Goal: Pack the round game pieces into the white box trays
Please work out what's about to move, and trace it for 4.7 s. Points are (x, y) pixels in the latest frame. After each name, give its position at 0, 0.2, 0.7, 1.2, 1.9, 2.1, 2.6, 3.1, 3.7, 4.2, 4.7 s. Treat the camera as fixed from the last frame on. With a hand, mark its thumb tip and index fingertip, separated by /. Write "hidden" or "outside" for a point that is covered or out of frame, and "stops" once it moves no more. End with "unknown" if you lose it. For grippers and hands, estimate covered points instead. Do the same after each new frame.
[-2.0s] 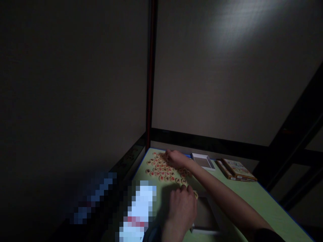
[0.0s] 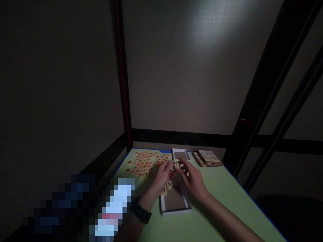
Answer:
round wooden chess piece: (175, 166) (172, 169) (176, 174) (174, 179) (170, 193) stops
round wooden chess piece: (182, 167) (180, 169) hidden hidden hidden hidden hidden hidden (169, 185) stops
left hand: (174, 161)/(174, 165) (172, 161)/(173, 169) (176, 168)/(174, 172) (164, 163)/(165, 171) (164, 196)/(166, 182) (165, 200)/(167, 184) (166, 198)/(166, 184) (165, 197)/(166, 183) (161, 178)/(158, 167) (130, 161)/(133, 160) (140, 163)/(143, 165)
right hand: (179, 170)/(176, 161) (179, 171)/(177, 168) (177, 175)/(174, 172) (175, 184)/(173, 180) (175, 196)/(170, 194) (176, 195)/(172, 195) (176, 194)/(173, 196) (177, 195)/(176, 196) (182, 187)/(179, 186) (185, 179)/(180, 178) (184, 181)/(178, 181)

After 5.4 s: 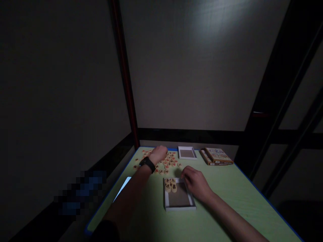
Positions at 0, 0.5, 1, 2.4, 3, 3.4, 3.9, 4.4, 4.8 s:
round wooden chess piece: hidden hidden hidden (164, 167) (169, 194) (168, 192) (168, 194) (168, 193) hidden
round wooden chess piece: hidden hidden hidden hidden (177, 192) (176, 193) (173, 190) (174, 191) (171, 194)
left hand: (165, 155)/(167, 156) (172, 159)/(171, 155) (167, 160)/(169, 159) (165, 170)/(165, 167) (169, 201)/(171, 193) (171, 199)/(168, 190) (170, 200)/(166, 192) (167, 199)/(165, 193) (169, 203)/(164, 195)
right hand: (188, 178)/(181, 179) (189, 180)/(182, 180) (189, 179)/(182, 180) (171, 170)/(170, 171) (179, 197)/(180, 198) (178, 198)/(178, 199) (176, 194)/(173, 196) (176, 196)/(173, 196) (174, 198)/(169, 198)

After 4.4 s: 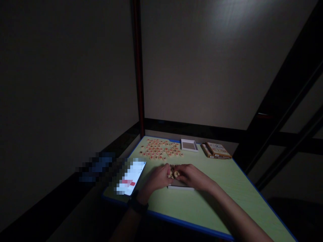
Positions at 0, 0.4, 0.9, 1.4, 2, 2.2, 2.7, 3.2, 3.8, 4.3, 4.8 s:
left hand: (169, 180)/(168, 175) (171, 183)/(167, 177) (174, 184)/(167, 177) (167, 170)/(167, 166) (176, 158)/(177, 157) (180, 163)/(180, 162) (182, 163)/(181, 164) (182, 164)/(182, 165) stops
right hand: (178, 178)/(175, 178) (176, 180)/(171, 179) (175, 181)/(169, 177) (175, 180)/(171, 174) (179, 144)/(175, 144) (175, 144)/(171, 143) (174, 144)/(172, 145) (173, 142)/(170, 142) (167, 143)/(164, 143) (167, 144)/(166, 145) (178, 143)/(176, 144)

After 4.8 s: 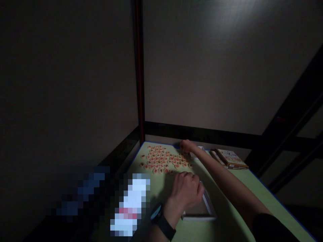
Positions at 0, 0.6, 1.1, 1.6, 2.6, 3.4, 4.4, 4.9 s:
left hand: (198, 183)/(196, 184) (199, 184)/(196, 185) (198, 183)/(196, 183) (199, 183)/(197, 184) (184, 172)/(184, 172) (198, 185)/(196, 184) (196, 192)/(196, 191) (201, 188)/(196, 189)
right hand: (184, 150)/(181, 151) (179, 151)/(174, 151) (177, 154)/(173, 153) (175, 150)/(169, 150) (175, 151)/(170, 152) (170, 148)/(166, 150) (145, 159)/(142, 162) (149, 159)/(146, 161)

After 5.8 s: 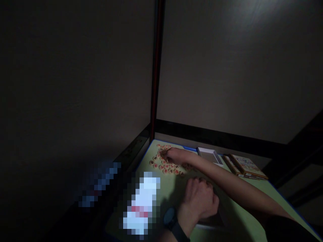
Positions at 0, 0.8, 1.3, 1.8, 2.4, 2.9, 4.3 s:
round wooden chess piece: hidden hidden hidden (208, 177) (214, 186) (213, 188) hidden
round wooden chess piece: hidden hidden (213, 176) (220, 189) (223, 189) (219, 188) (203, 206)
left hand: (214, 195)/(208, 191) (209, 188)/(204, 185) (209, 171)/(212, 171) (213, 175)/(207, 176) (218, 184)/(212, 184) (219, 183)/(212, 186) (210, 179)/(205, 174)
right hand: (170, 160)/(168, 163) (173, 160)/(171, 162) (215, 181)/(209, 178) (216, 193)/(213, 185) (220, 191)/(217, 184) (219, 192)/(217, 186) (213, 213)/(206, 217)

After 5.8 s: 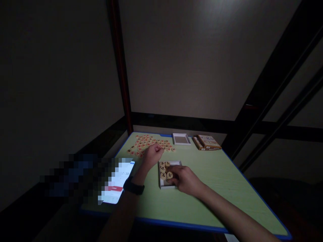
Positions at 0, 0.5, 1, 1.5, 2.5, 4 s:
right hand: (171, 182)/(166, 175) (166, 184)/(167, 175) (165, 184)/(167, 173) (172, 183)/(169, 168) (170, 167)/(169, 160) (162, 147)/(158, 145)

